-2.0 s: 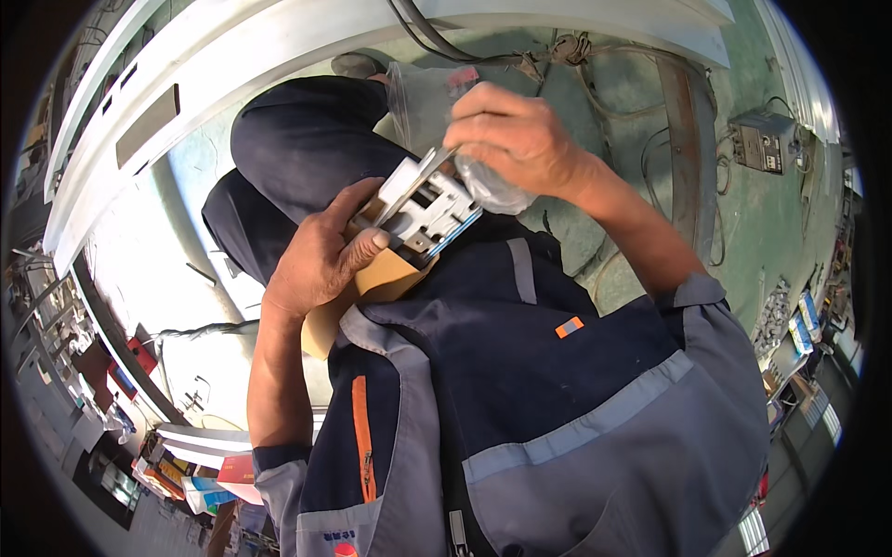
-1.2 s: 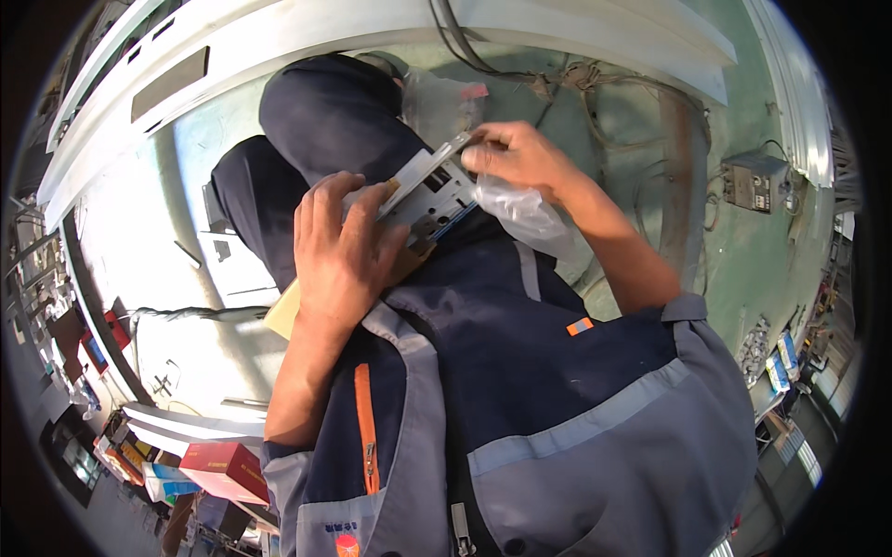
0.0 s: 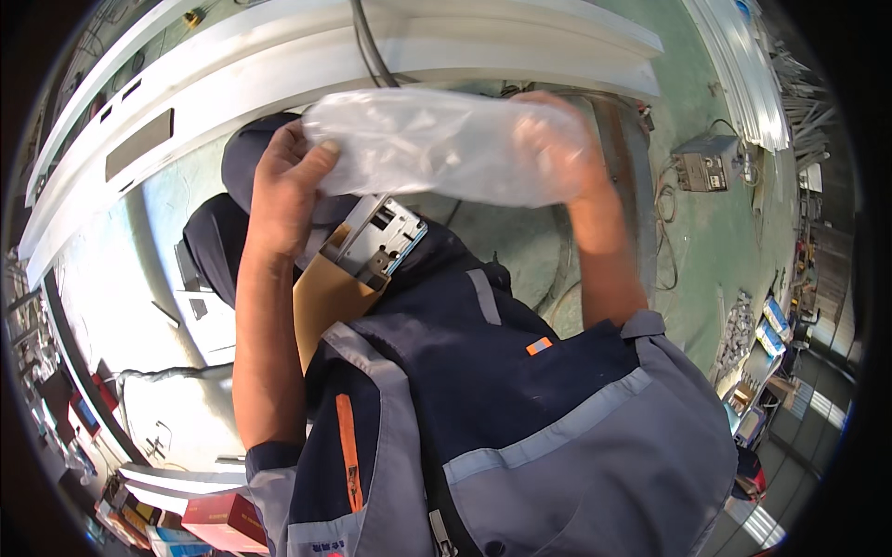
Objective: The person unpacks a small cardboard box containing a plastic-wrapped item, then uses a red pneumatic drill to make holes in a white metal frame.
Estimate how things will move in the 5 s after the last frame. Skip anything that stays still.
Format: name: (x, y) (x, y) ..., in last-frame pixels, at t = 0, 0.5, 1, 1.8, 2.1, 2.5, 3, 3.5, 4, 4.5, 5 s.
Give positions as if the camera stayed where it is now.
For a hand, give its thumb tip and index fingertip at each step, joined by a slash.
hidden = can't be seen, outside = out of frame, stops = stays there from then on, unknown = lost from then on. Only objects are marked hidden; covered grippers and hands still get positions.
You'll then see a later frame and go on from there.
small brown cardboard box: (332, 295) (332, 295) (332, 295) (332, 295) (332, 295) (332, 295) (332, 295) (332, 295) (332, 295) (309, 305) (318, 290)
silver and blue mortise lock body: (379, 241) (379, 241) (379, 241) (379, 241) (379, 241) (379, 241) (387, 268) (386, 273) (387, 265) (368, 259) (358, 222)
long clear plastic bag: (446, 146) (408, 162) (406, 144) (389, 158) (388, 155) (404, 172) (440, 191) (442, 199) (432, 188) (427, 178) (396, 140)
left hand: (333, 140)/(328, 124) (413, 176)/(387, 137) (370, 170)/(368, 158) (359, 213)/(369, 208) (369, 215)/(369, 209) (364, 219)/(377, 209) (363, 238)/(376, 231) (365, 243)/(365, 239) (359, 259)/(358, 240) (317, 321)/(280, 257) (352, 313)/(282, 246)
right hand: (529, 129)/(509, 104) (438, 158)/(435, 133) (419, 177)/(403, 138) (437, 224)/(443, 208) (429, 205)/(440, 199) (439, 237)/(446, 231) (435, 271)/(446, 274) (431, 290)/(433, 278) (419, 260)/(420, 237) (409, 251)/(403, 228) (388, 214)/(390, 206)

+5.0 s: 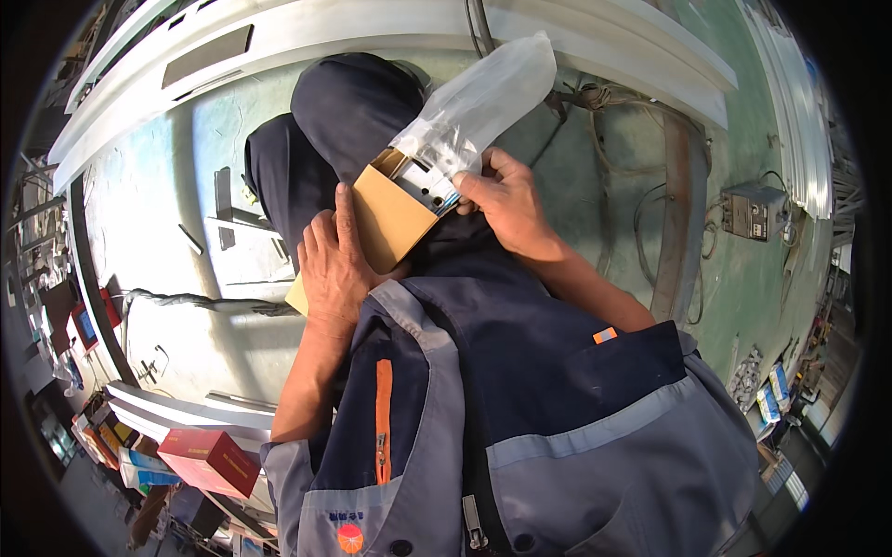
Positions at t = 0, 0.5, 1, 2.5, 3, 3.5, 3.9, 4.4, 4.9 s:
small brown cardboard box: (374, 230) (368, 252) (385, 239) (309, 282) stops
silver and blue mortise lock body: (432, 170) (440, 165) (453, 166) (466, 167) (421, 213) (430, 219) (450, 217) (448, 215) (449, 208)
long clear plastic bag: (478, 104) (480, 83) (485, 83) (509, 48) (379, 71) (349, 93) (362, 84) (360, 100) (383, 80)
left hand: (392, 269)/(339, 183) (406, 185)/(385, 143) (403, 190)/(400, 159) (448, 188)/(404, 98) (363, 232)/(395, 172) (374, 202)/(399, 169) (403, 195)/(417, 172) (415, 188)/(414, 160) (415, 180)/(420, 159)
right hand: (456, 174)/(457, 168) (463, 159)/(454, 146) (440, 129)/(432, 98) (477, 81)/(455, 73) (373, 179)/(371, 154) (471, 144)/(439, 94) (461, 164)/(467, 135) (447, 129)/(461, 99) (472, 127)/(489, 110)

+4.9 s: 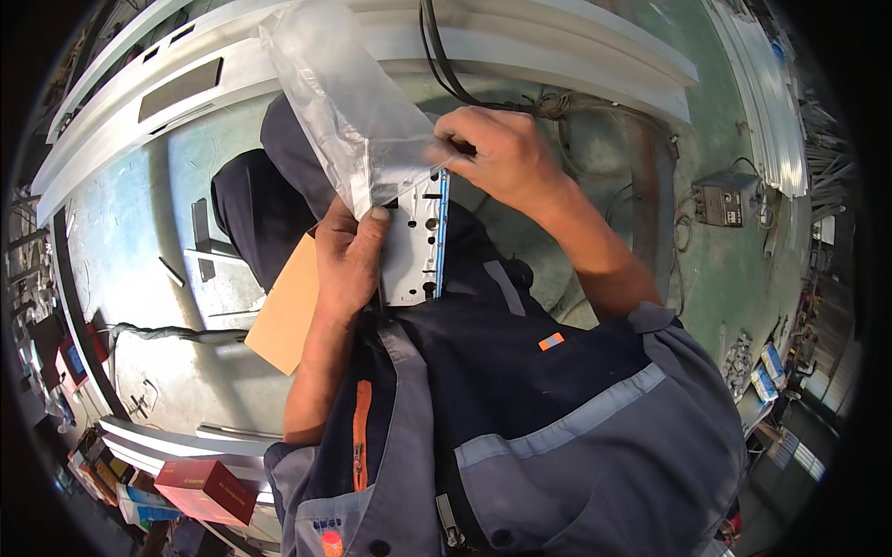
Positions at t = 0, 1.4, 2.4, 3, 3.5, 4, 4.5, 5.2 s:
silver and blue mortise lock body: (410, 230) (429, 229) (409, 178) (388, 153) (410, 78) outside (325, 86) (329, 96)
long clear plastic bag: (346, 109) (444, 120) (406, 83) (365, 87) (335, 76) (324, 62) (346, 141) (333, 143)
left hand: (381, 204)/(385, 182) (389, 200)/(403, 202) (403, 204)/(348, 147) (352, 164)/(341, 137) (312, 161)/(298, 88) (378, 74)/(330, 33) (332, 131)/(291, 78) (284, 147)/(271, 141)
right hand: (432, 149)/(448, 131) (476, 194)/(455, 159) (422, 163)/(413, 145) (407, 265)/(398, 149) (459, 69)/(438, 43) outside (337, 67)/(332, 51) (363, 94)/(340, 52)

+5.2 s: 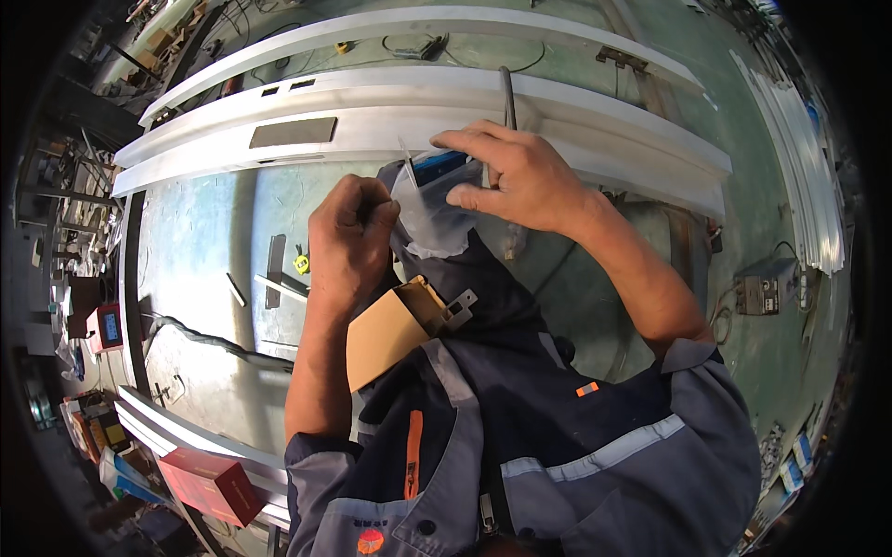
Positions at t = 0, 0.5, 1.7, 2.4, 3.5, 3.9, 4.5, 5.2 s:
small brown cardboard box: (385, 334) (385, 334) (385, 334) (385, 334) (385, 334) (385, 334) (385, 334) (351, 351)
silver and blue mortise lock body: (435, 178) (435, 192) (466, 206) (452, 200) (469, 202) (456, 198) (454, 209) (494, 249)
long clear plastic bag: (432, 216) (417, 225) (427, 208) (421, 206) (453, 201) (445, 202) (436, 216) (479, 252)
left hand: (392, 210)/(383, 202) (398, 172)/(396, 155) (358, 238)/(374, 246) (397, 246)/(402, 262) (381, 252)/(420, 214) (394, 260)/(421, 219) (351, 242)/(373, 207) (423, 353)/(429, 318)
right hand: (460, 182)/(447, 145) (448, 209)/(436, 170) (520, 163)/(499, 166) (514, 168)/(492, 171) (474, 154)/(503, 90) (465, 130)/(487, 77) (501, 131)/(468, 129) (548, 211)/(534, 212)

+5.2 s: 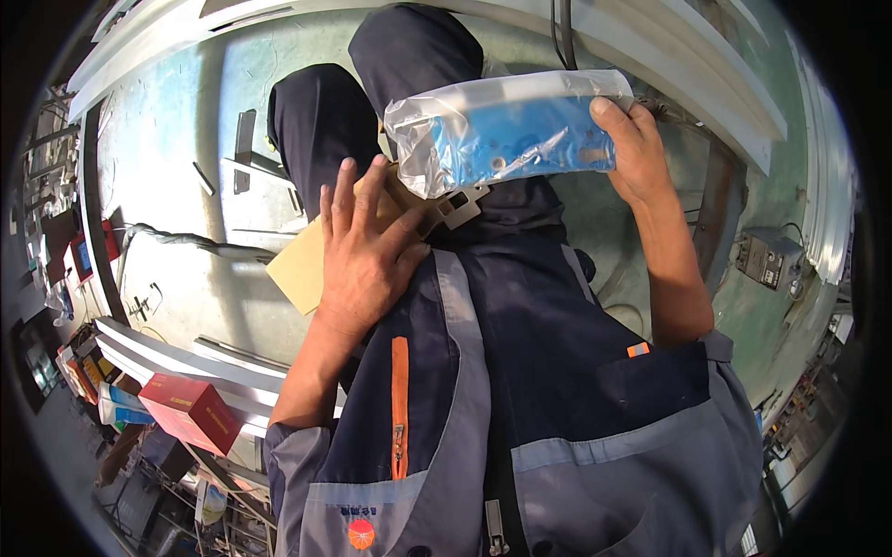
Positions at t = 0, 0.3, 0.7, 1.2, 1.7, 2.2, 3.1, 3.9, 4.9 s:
small brown cardboard box: (318, 258) (325, 244) (329, 241) (334, 239) (336, 233) (359, 217) (379, 194) (395, 156) (394, 177)
silver and blue mortise lock body: (516, 131) (536, 158) (501, 165) (475, 164) (440, 181) (450, 157) (469, 122) (462, 84) (459, 128)
long clear plastic bag: (495, 131) (517, 159) (487, 168) (468, 160) (440, 166) (446, 138) (470, 110) hidden hidden
left hand: (411, 252)/(421, 210) (415, 248)/(430, 229) (416, 264)/(427, 241) (424, 263)/(433, 242) (415, 257)/(413, 230) (282, 248)/(290, 234) (289, 233)/(299, 213) (307, 205)/(332, 174) (287, 185)/(323, 181)
right hand: (597, 100)/(573, 96) (608, 118)/(583, 114) (547, 107)/(528, 113) (519, 122)/(504, 127) (453, 161)/(455, 168) (462, 128)/(473, 150) (464, 132)/(468, 114) (506, 195)/(495, 127) (516, 172)/(503, 152)

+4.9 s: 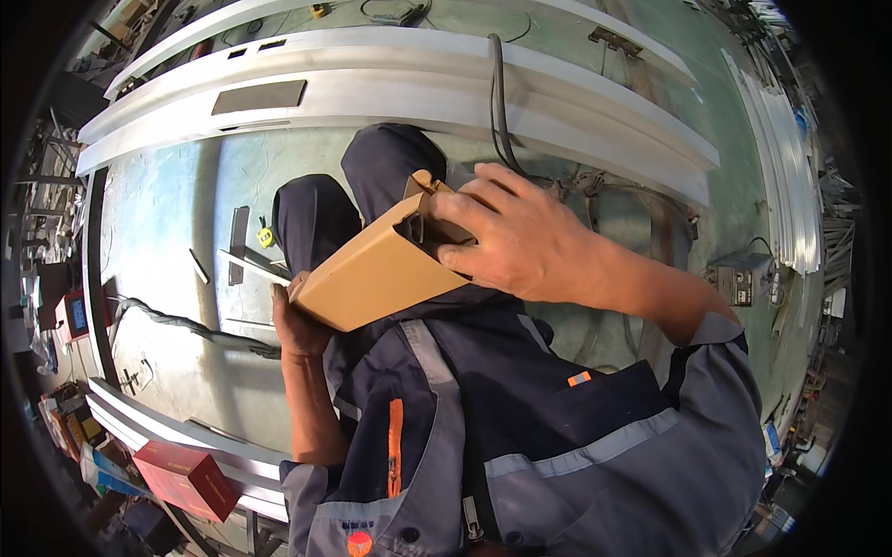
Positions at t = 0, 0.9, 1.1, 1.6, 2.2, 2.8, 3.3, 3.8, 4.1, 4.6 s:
small brown cardboard box: (376, 272) (375, 264) (365, 262) (369, 262) (363, 259) (369, 270) (389, 270) (357, 261) (372, 270) (393, 293)
silver and blue mortise lock body: (422, 230) hidden hidden hidden (396, 234) (407, 251) (446, 252) (374, 246) (412, 266) (442, 299)
long clear plastic bag: hidden hidden hidden hidden (410, 242) (422, 261) (459, 262) (395, 259) (428, 275) (456, 309)
metal strike plate: hidden hidden hidden hidden (438, 217) (403, 219) (428, 230) (371, 213) (399, 227) hidden
left hand: (287, 279)/(316, 277) (281, 276)/(303, 288) (278, 272)/(304, 280) (284, 276)/(317, 270) (277, 283)/(309, 255) (283, 279)/(312, 285) (294, 279)/(317, 287) (276, 283)/(308, 254) (283, 279)/(312, 279) (298, 277)/(322, 288)
right hand: (467, 258)/(455, 244) (453, 247)/(414, 208) (448, 238)/(403, 203) (457, 255)/(380, 195) (454, 199)/(474, 198) (409, 192)/(433, 192) (437, 233)/(455, 215) (359, 216)/(394, 179) (385, 243)/(387, 219) (412, 267)/(408, 242)

